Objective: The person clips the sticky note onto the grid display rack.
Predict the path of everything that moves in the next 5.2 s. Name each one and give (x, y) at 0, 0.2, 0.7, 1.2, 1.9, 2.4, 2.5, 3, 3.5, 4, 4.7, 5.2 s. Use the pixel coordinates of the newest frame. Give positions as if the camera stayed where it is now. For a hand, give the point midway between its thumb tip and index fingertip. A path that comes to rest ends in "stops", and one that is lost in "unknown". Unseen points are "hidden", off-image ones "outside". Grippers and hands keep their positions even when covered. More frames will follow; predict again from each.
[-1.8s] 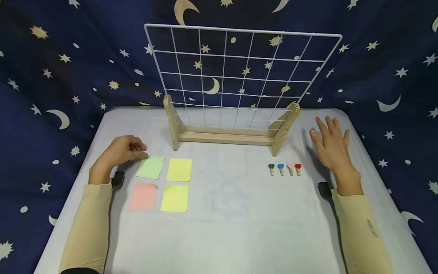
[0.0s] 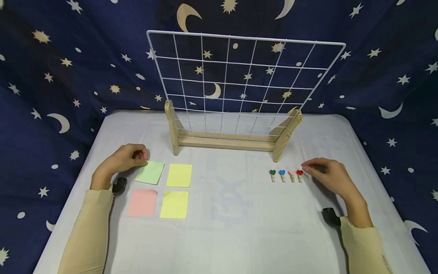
green sticky note: (150, 173) (150, 173) (149, 173) (149, 173) (150, 171) (154, 158) (155, 156) (161, 148) (175, 139) (186, 135) (190, 130) (190, 130)
red heart clothespin: (300, 175) (300, 175) (299, 176) (301, 177) (302, 162) (282, 161) (280, 160) (254, 150) (241, 143) (226, 136) (208, 125) (202, 122)
left hand: (152, 163) (152, 162) (152, 163) (151, 163) (150, 159) (151, 149) (151, 147) (155, 139) (169, 132) (181, 127) (186, 122) (187, 121)
right hand: (311, 166) (311, 170) (306, 171) (305, 174) (309, 161) (289, 159) (286, 158) (262, 150) (248, 142) (233, 135) (214, 123) (209, 120)

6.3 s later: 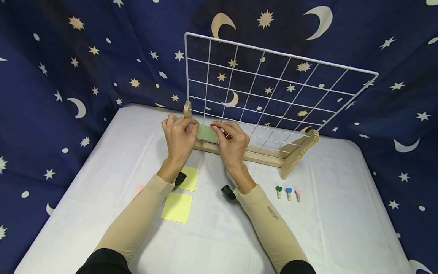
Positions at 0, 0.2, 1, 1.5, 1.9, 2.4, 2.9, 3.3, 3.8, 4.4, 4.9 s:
pink sticky note: (138, 190) (138, 190) (138, 190) (138, 190) (138, 190) (138, 190) (138, 190) (138, 190) (138, 190) (138, 190) (148, 204)
left hand: (204, 123) (204, 123) (205, 123) (199, 121) (192, 121) (181, 131) (175, 150) (164, 170) (158, 184) (151, 197) (148, 196)
right hand: (220, 124) (220, 124) (222, 124) (236, 128) (258, 135) (294, 148) (307, 161) (314, 171) (311, 180) (310, 183) (310, 184)

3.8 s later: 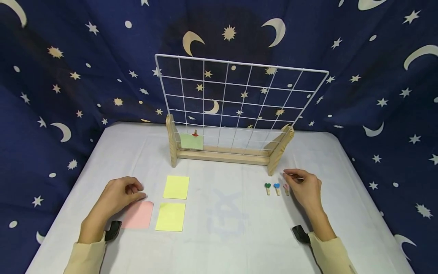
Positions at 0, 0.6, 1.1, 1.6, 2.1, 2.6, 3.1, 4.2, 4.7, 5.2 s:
pink sticky note: (138, 215) (138, 215) (140, 215) (139, 212) (137, 212) (136, 204) (141, 191) (158, 188) (180, 181) (194, 173)
pink heart clothespin: (286, 189) (286, 189) (286, 189) (286, 189) (286, 189) (286, 190) (289, 191) (285, 187) (276, 181) (264, 175)
left hand: (148, 195) (142, 208) (138, 207) (136, 206) (135, 205) (133, 197) (133, 188) (150, 183) (173, 175) (186, 167)
right hand: (293, 173) (293, 176) (293, 176) (293, 179) (293, 183) (293, 186) (294, 188) (294, 184) (284, 180) (274, 173)

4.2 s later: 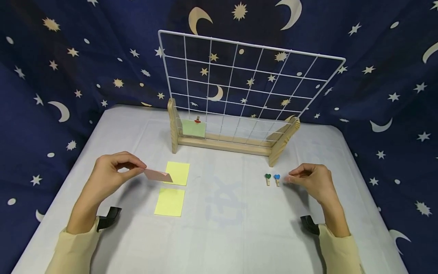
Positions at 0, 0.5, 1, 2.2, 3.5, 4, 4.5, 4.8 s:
pink sticky note: (158, 176) (179, 169) (193, 162) (209, 149) (222, 135) stops
pink heart clothespin: (286, 180) (278, 173) (266, 167) (243, 136) (230, 127) (230, 125) stops
left hand: (150, 169) (173, 162) (188, 156) (206, 144) (219, 130) (219, 128) stops
right hand: (296, 177) (286, 172) (277, 165) (252, 136) (239, 126) (237, 124) stops

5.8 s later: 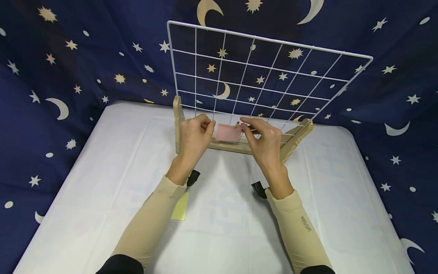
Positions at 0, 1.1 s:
left hand: (219, 124) (181, 145)
right hand: (249, 121) (291, 142)

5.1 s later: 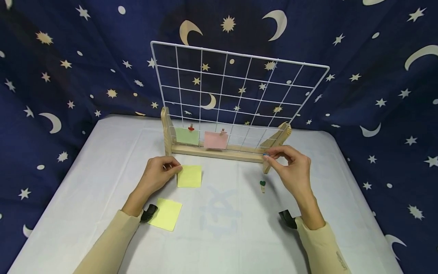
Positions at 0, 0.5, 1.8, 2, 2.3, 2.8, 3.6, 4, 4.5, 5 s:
yellow sticky note: (190, 177) (204, 167) (239, 150) (240, 148) (241, 147) (243, 145) stops
blue heart clothespin: (266, 155) (261, 149) (257, 141) (256, 139) (254, 138) (253, 136) stops
left hand: (188, 168) (203, 161) (240, 144) (242, 143) (242, 141) (244, 140) (243, 138) (241, 138) (232, 135) (224, 135)
right hand: (274, 156) (269, 149) (264, 139) (263, 138) (261, 137) (261, 137) (256, 134) (258, 134) (259, 134) (267, 137)

